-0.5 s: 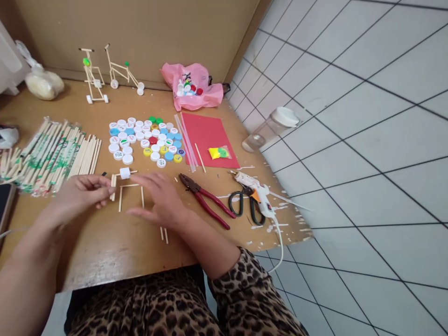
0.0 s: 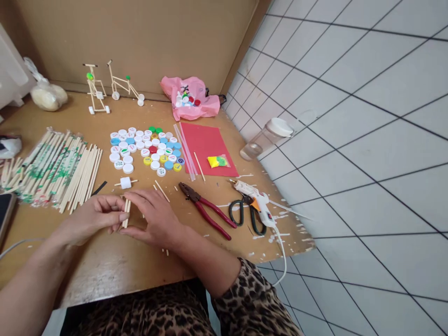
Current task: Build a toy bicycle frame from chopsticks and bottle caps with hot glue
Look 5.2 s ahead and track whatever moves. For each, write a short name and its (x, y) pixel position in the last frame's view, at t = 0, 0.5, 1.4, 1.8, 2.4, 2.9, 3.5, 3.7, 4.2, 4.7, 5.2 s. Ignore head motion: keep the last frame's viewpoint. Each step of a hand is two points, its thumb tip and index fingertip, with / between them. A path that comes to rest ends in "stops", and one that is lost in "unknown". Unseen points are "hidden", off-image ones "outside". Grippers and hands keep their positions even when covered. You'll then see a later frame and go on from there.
pair of short chopstick pieces: (127, 213) (88, 187) (101, 195) (101, 196) (89, 215) hidden hidden hidden hidden hidden hidden
long wooden chopstick: (199, 166) (199, 166) (199, 166) (198, 166) (171, 158) (136, 183) (121, 176) (122, 176) (137, 200) (124, 181) (123, 181)
left hand: (135, 218)/(124, 220) (100, 190)/(92, 192) (100, 199)/(96, 208) (98, 198)/(95, 204) (115, 184)/(105, 192) (146, 180)/(141, 178) (137, 171)/(127, 179) (142, 174)/(129, 181) (146, 200)/(143, 199) (139, 182)/(133, 181) (136, 176)/(131, 181)
right hand: (116, 229)/(119, 196) (138, 209)/(143, 173) (213, 173)/(207, 174) (207, 180)/(202, 174) (167, 186)/(166, 182) (148, 205)/(146, 202) (147, 198)/(143, 202) (150, 198)/(144, 203) (171, 184)/(168, 191) (211, 208)/(208, 194) (215, 220)/(205, 194)

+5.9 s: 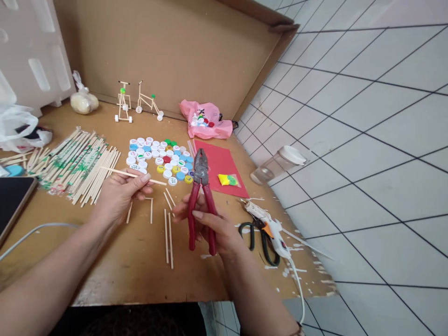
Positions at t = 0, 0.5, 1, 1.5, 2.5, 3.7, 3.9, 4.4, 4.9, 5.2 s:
long wooden chopstick: (134, 175) (126, 174) (125, 178) (127, 180) (131, 181) (131, 181) (140, 186) (154, 204) (163, 204) (168, 206)
red-handled pliers: (202, 191) (179, 199) (173, 200) (173, 200) (173, 201) (185, 195) (202, 191) (196, 195) (208, 191) (209, 192)
left hand: (157, 174)/(145, 177) (152, 172)/(140, 173) (151, 176)/(144, 179) (152, 177)/(146, 179) (153, 174)/(147, 180) (154, 174)/(146, 181) (162, 185)/(154, 191) (181, 209)/(170, 212) (175, 204)/(170, 202) (171, 207)/(174, 208)
right hand: (192, 212)/(183, 199) (177, 230)/(166, 203) (168, 230)/(159, 215) (167, 228)/(159, 215) (167, 226)/(158, 212) (174, 212)/(175, 204) (184, 203)/(188, 188) (176, 206)/(179, 190) (189, 200)/(192, 186) (188, 202)/(192, 188)

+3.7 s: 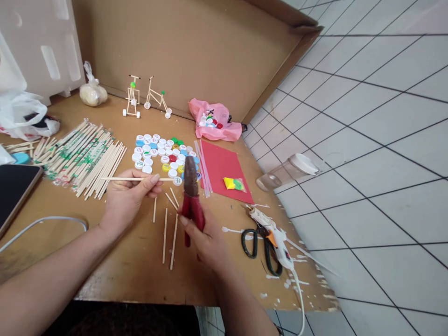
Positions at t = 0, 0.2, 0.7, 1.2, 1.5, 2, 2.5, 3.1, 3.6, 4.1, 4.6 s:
long wooden chopstick: (138, 179) (147, 185) (160, 204) (168, 204) (174, 207) (179, 213) (160, 186) (153, 172) (154, 174) (151, 176) (156, 179)
red-handled pliers: (192, 197) (210, 195) (202, 198) (215, 195) (215, 196) (201, 195) (212, 202) (211, 212) (213, 203) (215, 216) (202, 210)
left hand: (162, 173)/(153, 180) (170, 185)/(161, 191) (187, 212)/(175, 214) (181, 206)/(175, 203) (177, 209)/(180, 209) (177, 213)/(182, 220) (173, 187)/(168, 191) (164, 173)/(159, 175) (167, 177)/(159, 180) (161, 177)/(157, 181) (166, 182)/(163, 181)
right hand: (180, 214)/(180, 205) (190, 206)/(194, 189) (182, 208)/(185, 191) (196, 203)/(199, 188) (194, 204)/(199, 190) (183, 207)/(186, 199) (213, 202)/(191, 186) (215, 221)/(189, 194) (199, 218)/(187, 193) (201, 226)/(193, 208) (193, 223)/(183, 207)

